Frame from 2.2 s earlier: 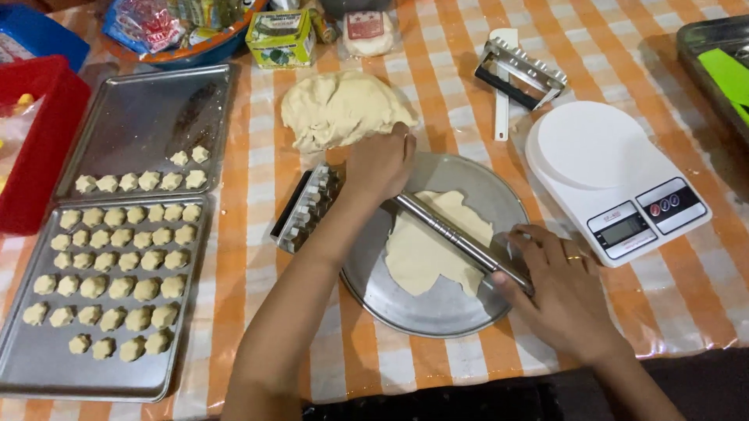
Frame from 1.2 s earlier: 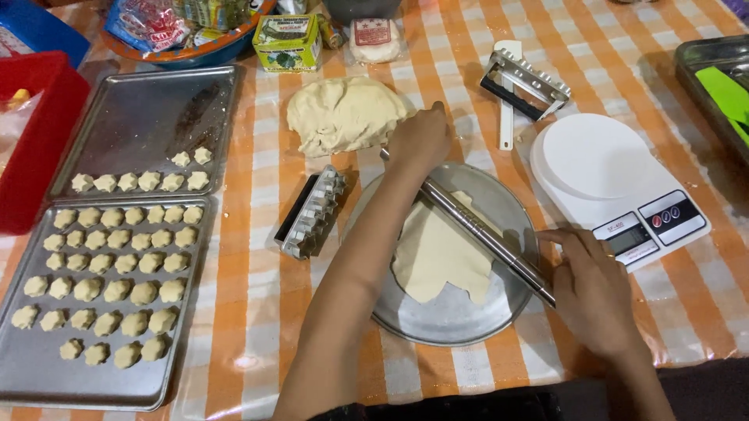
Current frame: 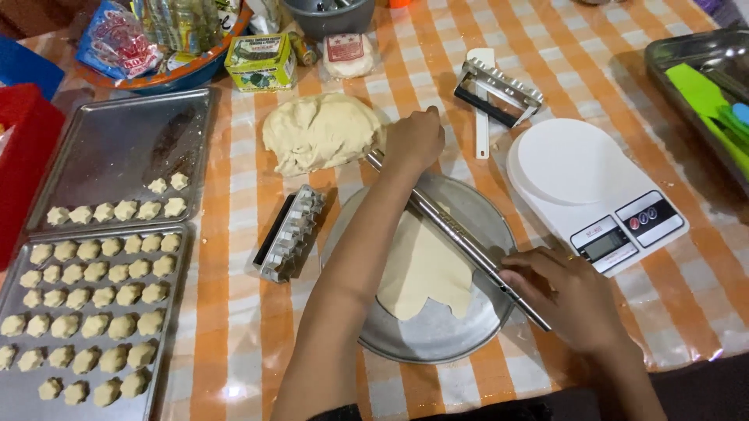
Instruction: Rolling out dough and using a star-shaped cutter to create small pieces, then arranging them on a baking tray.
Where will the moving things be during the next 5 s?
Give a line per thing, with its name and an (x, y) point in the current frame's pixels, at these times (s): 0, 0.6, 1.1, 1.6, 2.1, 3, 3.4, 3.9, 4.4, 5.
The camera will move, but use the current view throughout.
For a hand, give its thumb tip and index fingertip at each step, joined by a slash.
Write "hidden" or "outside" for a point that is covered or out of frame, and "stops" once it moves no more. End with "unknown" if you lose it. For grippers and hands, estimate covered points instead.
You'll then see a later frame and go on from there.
steel rolling pin: (456, 239) (445, 228) (449, 228) (454, 221) (459, 218) (435, 241) (428, 245) (425, 240) (422, 252) (413, 269)
left hand: (432, 128)/(430, 138) (419, 135)/(427, 141) (416, 145)/(425, 152) (432, 142)/(441, 115) (446, 132)/(448, 135) (404, 169)/(405, 170) (388, 198)/(387, 163) (400, 169)/(387, 182) (384, 186)/(396, 165) (375, 227)/(375, 174)
right hand: (506, 278)/(505, 263) (490, 281)/(494, 247) (480, 282)/(506, 237) (487, 277)/(508, 238) (529, 253)/(518, 255) (443, 343)/(484, 274) (444, 356)/(483, 293) (488, 278)/(495, 286) (467, 303)/(488, 292) (433, 346)/(473, 298)

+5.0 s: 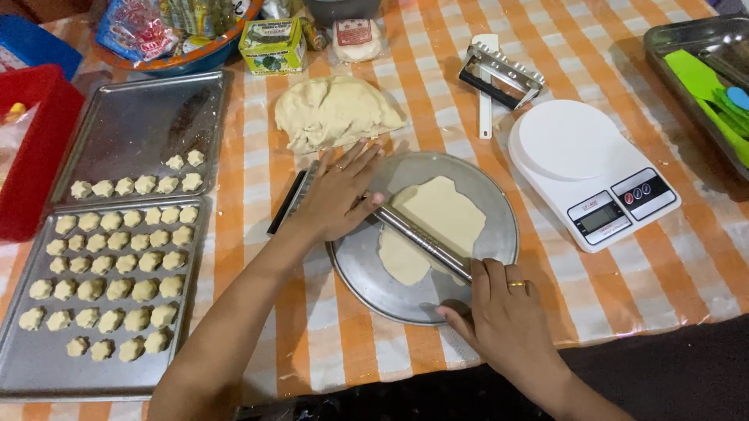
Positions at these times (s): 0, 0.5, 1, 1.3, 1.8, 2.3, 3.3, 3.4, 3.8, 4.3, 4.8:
steel rolling pin: (419, 239) (408, 244) (407, 261) (406, 267) (402, 270) (416, 259) (427, 259) (426, 262) (426, 265) (430, 281) (454, 241)
left hand: (384, 197)/(384, 151) (373, 234)/(360, 175) (359, 284)/(338, 213) (361, 307)/(335, 238) (352, 323)/(325, 266) (361, 284)/(350, 253) (412, 343)/(367, 264) (411, 345)/(367, 264) (407, 337)/(366, 257) (389, 292)/(377, 232) (396, 284)/(402, 283)
right hand: (437, 309)/(475, 266) (433, 327)/(471, 267) (439, 331)/(467, 278) (445, 340)/(466, 288) (476, 333)/(476, 299) (492, 269)/(471, 243) (488, 252)/(474, 221) (491, 254)/(477, 225) (494, 296)/(490, 259) (492, 328)/(490, 290) (512, 306)/(501, 291)

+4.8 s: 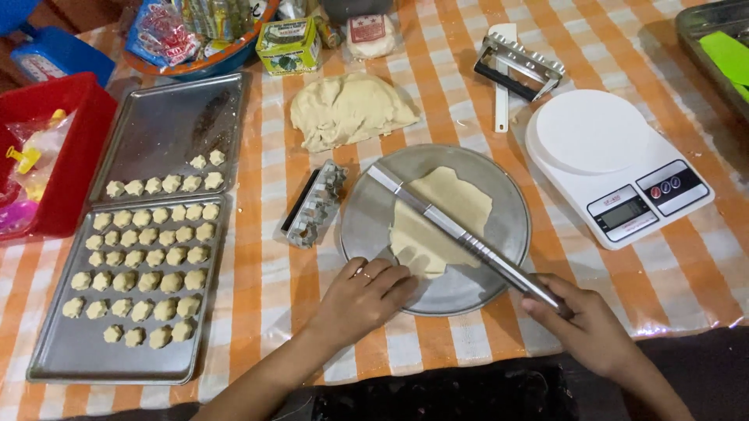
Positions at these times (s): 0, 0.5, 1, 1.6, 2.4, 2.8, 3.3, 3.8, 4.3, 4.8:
steel rolling pin: (466, 239) (495, 224) (499, 213) (492, 211) (523, 183) (518, 187) (490, 182) stops
left hand: (406, 280)/(411, 280) (453, 293)/(470, 224) (471, 284)/(494, 258) (440, 279)/(457, 244) (458, 276)/(461, 207) (448, 283)/(453, 241) (438, 284)/(435, 271) (451, 274)/(436, 270) (457, 267)/(449, 268) (457, 271)/(453, 268)
right hand: (526, 305)/(515, 289) (537, 300)/(523, 278) (543, 298)/(528, 276) (546, 297)/(534, 273) (557, 281)/(559, 247) (564, 264)/(576, 219) (500, 262)/(502, 228) (469, 289)/(469, 248) (482, 284)/(484, 248) (481, 290)/(470, 267)

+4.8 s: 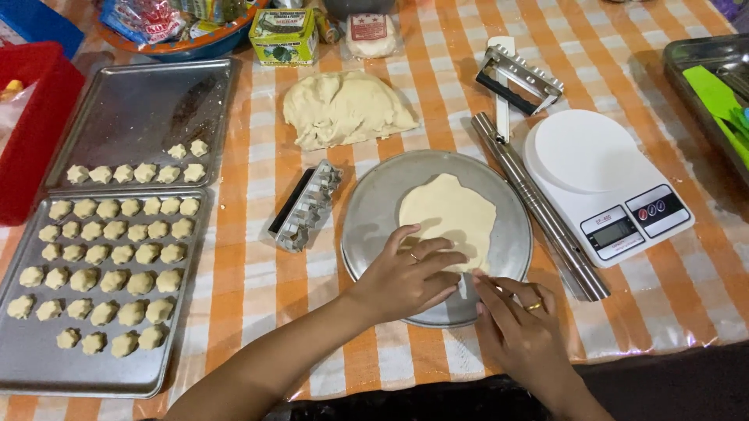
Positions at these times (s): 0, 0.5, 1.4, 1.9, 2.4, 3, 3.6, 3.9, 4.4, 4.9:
flat sheet of dough: (447, 226) (447, 226) (447, 226) (447, 226) (447, 226) (447, 226) (447, 226) (447, 226) (420, 241) (422, 264)
round metal plate: (437, 237) (437, 237) (437, 237) (437, 237) (437, 237) (437, 237) (437, 237) (437, 237) (418, 249) (415, 273)
metal multi-star cutter with black handle: (303, 206) (303, 206) (303, 206) (303, 206) (303, 206) (310, 202) (360, 166) (449, 247) (497, 206) (507, 204)
left hand: (458, 282)/(455, 280) (458, 282)/(456, 283) (463, 296)/(456, 283) (468, 306)/(489, 269) (453, 288)/(440, 208) (305, 219)/(273, 212) (337, 197)/(339, 187) (416, 236)/(415, 236) (398, 223)/(390, 172) (362, 330)/(381, 204)
right hand: (482, 303)/(474, 280) (478, 306)/(476, 275) (486, 294)/(496, 251) (485, 293)/(497, 250) (478, 299)/(481, 261) (432, 328)/(466, 270) (464, 191)/(452, 161) (470, 237)/(451, 225) (508, 172)/(491, 199) (521, 174)/(505, 194)

